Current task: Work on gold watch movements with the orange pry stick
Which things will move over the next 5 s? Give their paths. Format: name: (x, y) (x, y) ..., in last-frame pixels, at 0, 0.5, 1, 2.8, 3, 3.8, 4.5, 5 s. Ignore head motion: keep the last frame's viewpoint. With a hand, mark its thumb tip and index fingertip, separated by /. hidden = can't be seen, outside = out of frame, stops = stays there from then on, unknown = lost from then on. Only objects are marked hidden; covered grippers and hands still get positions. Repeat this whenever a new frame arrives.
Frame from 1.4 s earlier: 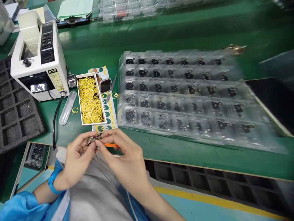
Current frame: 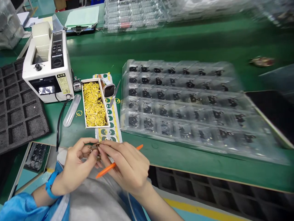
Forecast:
orange pry stick: (115, 165) (114, 164) (130, 165) hidden (135, 161) (130, 157) (128, 156) (118, 152)
gold watch case: (95, 151) (95, 151) (95, 153) hidden (104, 154) (107, 156) (104, 156) (97, 159)
piece of clear tape: (46, 90) (46, 90) (46, 90) hidden hidden (111, 162) (106, 169) hidden
left hand: (101, 150)/(98, 143) (98, 151)/(99, 145) (102, 150)/(93, 149) (51, 80)/(49, 87) (62, 82)/(60, 93) (108, 154)/(102, 166) (94, 143)/(96, 147) (115, 182)/(115, 159)
right hand: (103, 149)/(97, 148) (101, 150)/(94, 149) (109, 150)/(105, 150) unknown

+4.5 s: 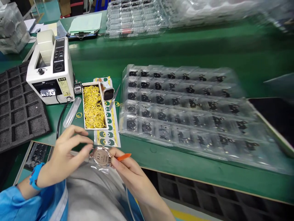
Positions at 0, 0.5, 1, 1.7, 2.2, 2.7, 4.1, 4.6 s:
orange pry stick: (124, 157) (115, 153) (118, 119) (106, 77) hidden hidden (109, 173) (149, 178)
gold watch case: (102, 157) (88, 160) (95, 123) (160, 47) stops
gold watch case: outside outside outside hidden hidden (62, 133) (96, 141) (94, 147)
left hand: (91, 143)/(93, 147) (109, 181)/(110, 160) (80, 159)/(84, 139) outside outside (70, 135)/(72, 124) (94, 142)/(95, 130) (101, 147)/(98, 142)
right hand: (112, 155)/(108, 166) (102, 157)/(94, 160) (100, 118)/(101, 126) (100, 81)/(102, 87) unknown

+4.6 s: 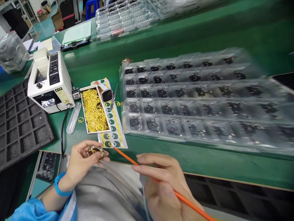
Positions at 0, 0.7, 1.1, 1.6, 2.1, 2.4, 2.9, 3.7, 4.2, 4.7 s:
orange pry stick: (158, 181) (120, 170) (124, 171) (120, 134) (197, 80) (159, 76) (147, 145) (152, 186) (129, 147) (126, 147)
gold watch case: (96, 152) (101, 155) (97, 149) (84, 146) (84, 145) (84, 146) (95, 142) (100, 149) stops
small black watch movement: hidden hidden hidden hidden hidden hidden (121, 140) (116, 159) (104, 150) (103, 150)
left hand: (105, 152)/(102, 146) (100, 162)/(108, 145) (97, 156)/(101, 142) (87, 148)/(88, 139) (85, 144)/(88, 139) (86, 146)/(88, 138) (106, 149)/(110, 149) (104, 151)/(108, 151) (102, 155)/(105, 137) (101, 156)/(106, 138)
right hand: (160, 180)/(130, 169) (110, 154)/(105, 155) (104, 160)/(107, 170) (119, 127)/(115, 130) (194, 82)/(179, 83) (155, 80)/(158, 81) (119, 139)/(125, 138) (122, 160)/(111, 161) (108, 148)/(108, 154) (107, 147)/(108, 153)

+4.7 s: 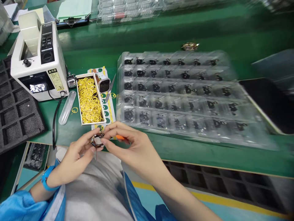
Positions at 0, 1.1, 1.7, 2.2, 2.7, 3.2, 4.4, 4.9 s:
orange pry stick: (121, 138) (109, 134) (120, 180) (115, 160) (116, 161) (115, 163) (121, 152) (130, 158)
gold watch case: (97, 141) (94, 139) (90, 141) (92, 146) (92, 148) (92, 146) (94, 151) (100, 154)
piece of clear tape: (38, 88) (38, 88) (38, 88) (38, 88) (38, 88) (38, 88) (38, 88) (38, 94)
left hand: (95, 147)/(100, 129) (99, 135)/(96, 130) (95, 141)/(94, 142) (100, 144)/(100, 142) (95, 147)/(99, 141) (96, 146)/(94, 143) (89, 148)/(103, 142) (39, 88)/(46, 95)
right hand: (102, 138)/(102, 145) (98, 135)/(98, 137) (101, 157)/(94, 158) (99, 143)/(93, 143) (101, 148)/(94, 147) (100, 148)/(96, 149) (99, 147)/(102, 164) unknown

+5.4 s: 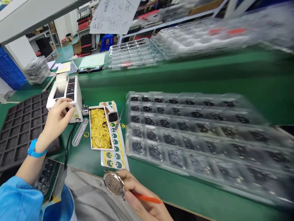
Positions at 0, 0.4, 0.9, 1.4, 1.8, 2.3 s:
orange pry stick: (147, 199) (139, 181) (136, 182) (136, 181) (136, 179) (142, 127)
gold watch case: (114, 184) (116, 178) (115, 181) (114, 179) (112, 178) (126, 127)
piece of clear tape: (84, 143) (119, 185) (115, 186) (116, 185) (118, 189) hidden
left hand: (73, 110)/(74, 114) (114, 178)/(107, 189) (113, 180)/(107, 190) (106, 174)/(97, 180) (125, 180)/(127, 180) (89, 163)/(94, 157)
right hand: (123, 188)/(117, 198) (125, 177)/(120, 188) (124, 178)/(120, 192) (123, 177)/(119, 190) (125, 177)/(120, 187) (122, 122)/(122, 133)

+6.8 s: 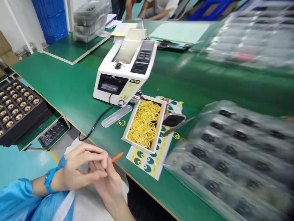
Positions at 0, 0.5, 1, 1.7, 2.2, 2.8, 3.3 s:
orange pry stick: (117, 158) (148, 185) (154, 199) (150, 196) (149, 194) (147, 188) (146, 185)
left hand: (108, 179)/(108, 158) (120, 180)/(126, 179) (122, 179)/(128, 181) (118, 177)/(132, 179) (121, 178)/(131, 173) (118, 166)/(111, 166) (120, 167)/(111, 161)
right hand: (110, 154)/(104, 169) (131, 174)/(117, 180) (127, 177)/(120, 178) (126, 176)/(117, 176) (125, 175)/(116, 176) (138, 173)/(125, 177) (131, 167)/(120, 174)

